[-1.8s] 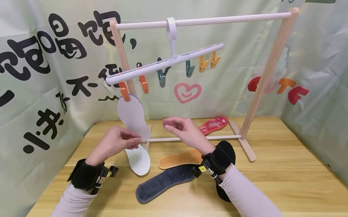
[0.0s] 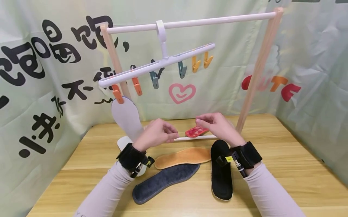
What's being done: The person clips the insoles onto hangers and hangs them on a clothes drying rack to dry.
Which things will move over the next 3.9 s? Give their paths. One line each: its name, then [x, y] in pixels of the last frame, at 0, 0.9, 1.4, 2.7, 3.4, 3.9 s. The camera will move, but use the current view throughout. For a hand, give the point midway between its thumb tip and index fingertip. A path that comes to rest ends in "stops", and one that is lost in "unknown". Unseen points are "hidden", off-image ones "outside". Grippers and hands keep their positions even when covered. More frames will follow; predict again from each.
red patterned insole: [198, 131] [198, 131] [198, 131] [198, 131] [210, 124] [209, 124]
left hand: [181, 137] [192, 126] [195, 124] [196, 125] [196, 128] [198, 129]
right hand: [199, 121] [213, 118] [216, 121] [218, 129] stops

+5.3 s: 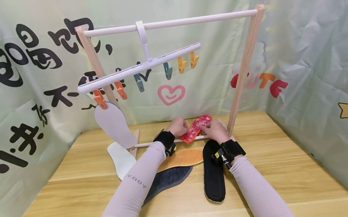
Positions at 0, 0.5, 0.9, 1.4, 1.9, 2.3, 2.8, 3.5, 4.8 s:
red patterned insole: [196, 128] [195, 129] [196, 130] [197, 130] [196, 132] [195, 133] [194, 134] [190, 133] [182, 133]
left hand: [191, 133] [192, 134] [192, 136] [193, 138] [193, 140] [191, 142] [190, 144] [187, 144] [182, 139]
right hand: [207, 132] [206, 129] [206, 128] [206, 126] [208, 123] [207, 122] [205, 121] [200, 120] [191, 116]

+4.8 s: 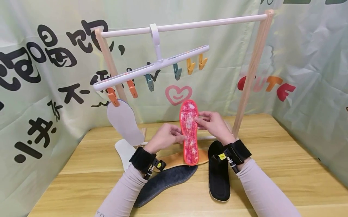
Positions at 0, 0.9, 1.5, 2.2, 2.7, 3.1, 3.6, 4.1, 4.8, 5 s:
red patterned insole: [190, 132] [183, 133] [179, 134] [174, 137] [170, 138] [167, 140] [165, 140] [161, 139] [154, 136] [153, 136]
left hand: [189, 138] [179, 127] [174, 126] [168, 129] [165, 131] [162, 132] [160, 133] [155, 132] [149, 129] [147, 129]
right hand: [198, 117] [190, 119] [186, 120] [182, 124] [178, 127] [175, 127] [173, 129] [169, 129] [163, 119] [159, 116]

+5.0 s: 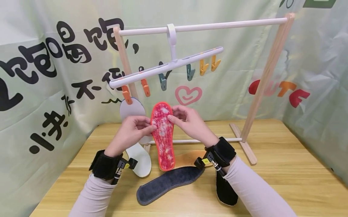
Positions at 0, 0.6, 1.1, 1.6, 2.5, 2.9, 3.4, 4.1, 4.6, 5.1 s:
red patterned insole: [163, 136] [160, 133] [158, 132] [156, 130] [153, 129] [152, 128] [151, 127] [151, 125] stops
left hand: [158, 128] [155, 125] [152, 124] [151, 123] [148, 122] [147, 121] [146, 121] [146, 119] stops
right hand: [171, 115] [161, 104] [153, 95] [148, 88] [143, 84] stops

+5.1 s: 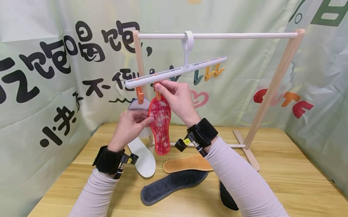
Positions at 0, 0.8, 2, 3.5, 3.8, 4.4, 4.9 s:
red patterned insole: [160, 124] [161, 124] [160, 123] [164, 121] [165, 121] [165, 120] [165, 118]
right hand: [157, 86] [158, 86] [158, 84] [166, 89] [168, 90] [173, 94] [176, 97]

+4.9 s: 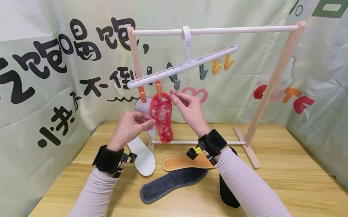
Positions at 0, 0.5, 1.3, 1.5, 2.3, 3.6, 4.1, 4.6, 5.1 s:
left hand: [156, 123] [158, 124] [160, 125] [161, 126] [165, 129] [180, 141] [187, 144] [198, 144] [208, 147]
right hand: [174, 95] [179, 100] [184, 111] [185, 114] [195, 124] [214, 134] [219, 136] [224, 139] [229, 141]

